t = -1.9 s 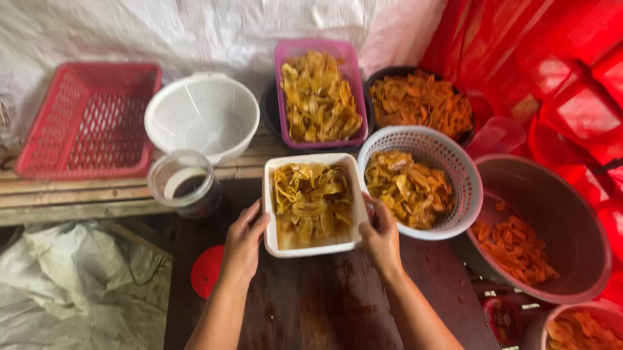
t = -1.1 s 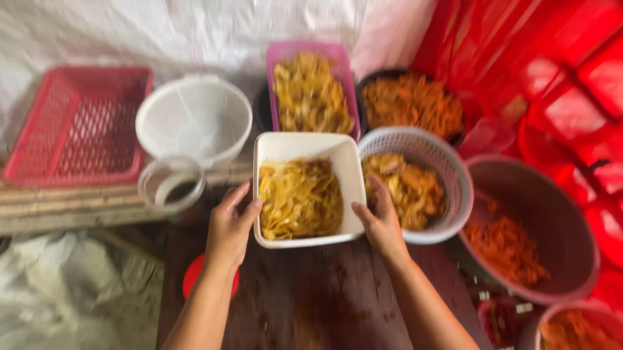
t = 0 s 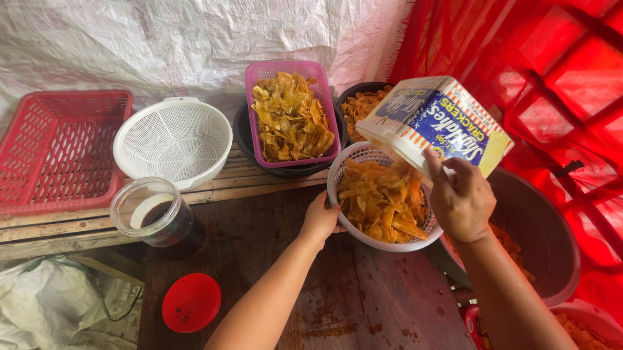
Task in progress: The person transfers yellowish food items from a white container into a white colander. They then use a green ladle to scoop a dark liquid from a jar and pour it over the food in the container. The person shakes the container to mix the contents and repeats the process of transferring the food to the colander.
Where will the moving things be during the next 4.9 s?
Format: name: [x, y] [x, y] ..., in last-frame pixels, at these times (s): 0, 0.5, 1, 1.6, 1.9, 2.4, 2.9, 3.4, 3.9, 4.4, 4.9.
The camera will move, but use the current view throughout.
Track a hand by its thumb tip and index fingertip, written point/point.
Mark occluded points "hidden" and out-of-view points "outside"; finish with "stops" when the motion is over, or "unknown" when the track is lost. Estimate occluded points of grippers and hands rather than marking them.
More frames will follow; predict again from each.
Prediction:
white square plastic container: [433, 129] [443, 143] [454, 147] [453, 143] [452, 152] [457, 150] [450, 151] [267, 236] [261, 238] [253, 240] [262, 236]
left hand: [338, 204]/[333, 190] [337, 203]/[338, 193] [337, 205]/[339, 191] [337, 204]/[337, 189] [335, 204]/[335, 188] [337, 203]/[338, 190] [325, 170]/[311, 150] [216, 238]/[208, 222] [218, 239]/[210, 225] [210, 241]/[203, 227] [218, 239]/[211, 226]
right hand: [447, 171]/[429, 152] [449, 188]/[433, 172] [462, 196]/[449, 182] [463, 193]/[448, 175] [466, 193]/[451, 176] [468, 200]/[453, 184] [492, 188]/[519, 139] [315, 233]/[316, 200] [491, 225]/[510, 226] [442, 239]/[449, 229] [434, 243]/[442, 226]

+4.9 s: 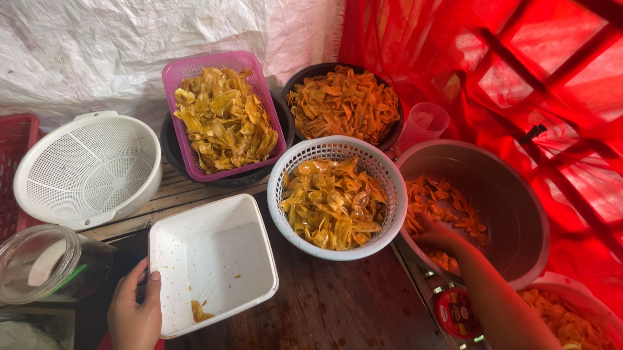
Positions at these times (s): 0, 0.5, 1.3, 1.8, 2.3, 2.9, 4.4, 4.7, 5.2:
handful of yellow chips: hidden [424, 222] [243, 227] [217, 275] [228, 266] [227, 267] [197, 283] [220, 270] [225, 265]
left hand: [157, 278]/[146, 264] [152, 280]/[143, 264] [167, 270]/[159, 257] [164, 274]/[155, 262] [158, 278]/[149, 265] [162, 274]/[152, 260] [166, 269]/[157, 256] [162, 279]/[152, 265] [157, 282]/[149, 267]
right hand: [406, 237]/[415, 215] [415, 230]/[419, 214] [259, 232]/[248, 200] [308, 201]/[303, 176] [415, 202]/[429, 198] [396, 210]/[397, 207] [260, 209]/[253, 197] [438, 141]/[446, 139] [400, 185]/[408, 181]

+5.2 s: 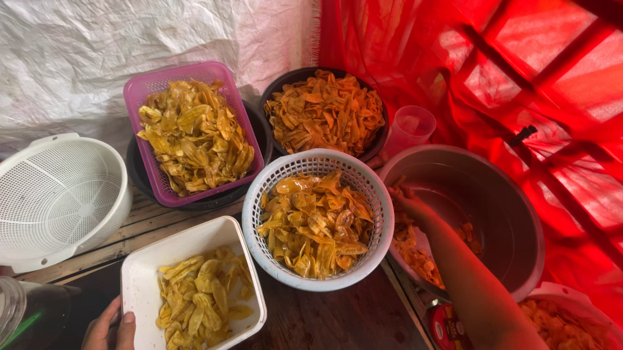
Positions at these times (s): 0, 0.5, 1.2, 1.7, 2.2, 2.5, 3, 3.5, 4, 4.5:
white square plastic container: [192, 287] [196, 294] [178, 305] [145, 340] stops
clear jar of dark liquid: [24, 313] [24, 313] [24, 313] [24, 313] [28, 316] [45, 307] [74, 306] [79, 303] [82, 303] [77, 304]
green plastic ladle: [23, 327] [23, 327] hidden hidden [45, 319] [91, 305] [90, 291] [107, 298] [125, 274] [208, 270]
handful of yellow chips: [200, 297] [187, 311] outside outside stops
left hand: [132, 314]/[122, 298] [140, 310]/[129, 293] [126, 308]/[119, 293] outside outside outside [24, 314]/[22, 301] [21, 312]/[22, 297] [18, 312]/[20, 295] [11, 314]/[15, 296]
right hand: [390, 190]/[399, 185] [388, 219]/[390, 206] [326, 200]/[317, 178] [136, 278]/[139, 259] [20, 339]/[27, 323] [59, 325]/[75, 295] [99, 296]/[102, 293] [101, 299]/[108, 293] [168, 257]/[168, 262] [235, 283]/[234, 270]

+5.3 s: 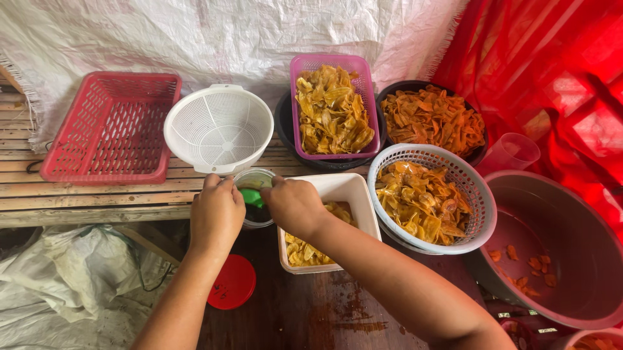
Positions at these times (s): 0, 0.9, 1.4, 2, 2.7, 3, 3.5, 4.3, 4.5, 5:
white square plastic container: [328, 222] [328, 222] [328, 222] [328, 222] [328, 222] [328, 222] [328, 222] [324, 225] [321, 227] [327, 184]
clear jar of dark liquid: [254, 198] [254, 197] [257, 194] [252, 200] [258, 200] [257, 201] [227, 202] [207, 203] stops
green plastic ladle: [253, 197] [285, 189] [334, 208] [255, 213] [318, 190] [325, 211] [236, 181] [214, 206] [214, 206] hidden
handful of yellow chips: [310, 243] [310, 243] [310, 243] [310, 243] [310, 243] [310, 243] [310, 243] [310, 243] [324, 242] [336, 200]
left hand: [236, 187]/[233, 179] [233, 188]/[231, 179] [232, 185]/[230, 178] [235, 188]/[232, 180] [232, 188]/[231, 180] [230, 187]/[230, 181] [200, 182]/[200, 178] [263, 213]/[249, 204] [279, 221]/[273, 210] [274, 191]/[268, 181]
right hand: [272, 200]/[268, 199] [336, 184]/[330, 187] [369, 227]/[363, 217] [266, 207]/[266, 207] [363, 189]/[356, 186] [357, 231]/[350, 220] [257, 179]/[255, 165] [360, 235]/[373, 211] [364, 230]/[374, 202] [375, 199]/[382, 171]

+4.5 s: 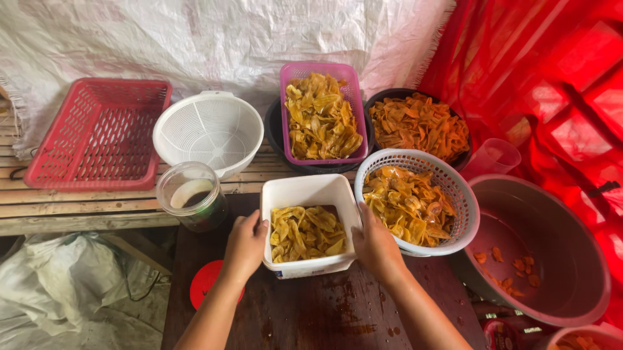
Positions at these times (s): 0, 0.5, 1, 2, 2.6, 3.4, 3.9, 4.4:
white square plastic container: [311, 226] [315, 183] [314, 194] [317, 191] [310, 186] [313, 193] stops
handful of yellow chips: [307, 233] [316, 191] [319, 194] [323, 184] [316, 180] [315, 196] [314, 204] [305, 201]
left hand: [270, 220]/[263, 209] [264, 190]/[259, 181] [263, 193]/[263, 182] [264, 192]/[261, 178] [263, 197]/[270, 187] [259, 204]/[260, 192] [262, 208]/[262, 195] [257, 207]/[257, 194]
right hand: [353, 228]/[362, 201] [362, 197]/[369, 170] [364, 207]/[368, 173] [367, 205]/[373, 173] [362, 217]/[366, 187] [363, 213]/[364, 182] [362, 218]/[365, 188] [359, 217]/[361, 189]

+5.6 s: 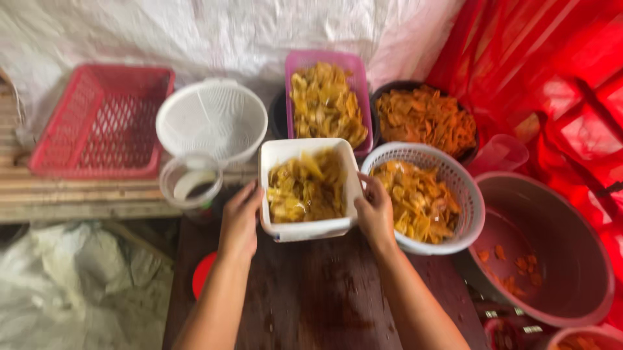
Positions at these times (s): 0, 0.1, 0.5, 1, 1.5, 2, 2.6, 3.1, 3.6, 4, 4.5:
white square plastic container: [310, 190] [310, 191] [311, 189] [311, 183] [309, 192] [311, 197] [308, 206] [309, 204] [312, 200] stops
handful of yellow chips: [306, 188] [310, 190] [306, 186] [305, 183] [305, 193] [308, 198] stops
left hand: [259, 200]/[264, 189] [257, 193]/[255, 178] [261, 198]/[264, 187] [259, 195]/[265, 184] [257, 206]/[262, 194] [260, 211]/[266, 201] [255, 207]/[253, 193] [257, 206]/[256, 192] [259, 202]/[257, 189] [262, 208]/[260, 193] [261, 211]/[258, 196]
right hand: [357, 213]/[358, 187] [361, 203]/[364, 174] [358, 214]/[359, 190] [360, 211]/[360, 185] [358, 219]/[360, 194] [358, 221]/[359, 195] [359, 217]/[363, 192] [359, 217]/[362, 188] [361, 216]/[366, 186] [359, 215]/[360, 186] [359, 216]/[360, 185]

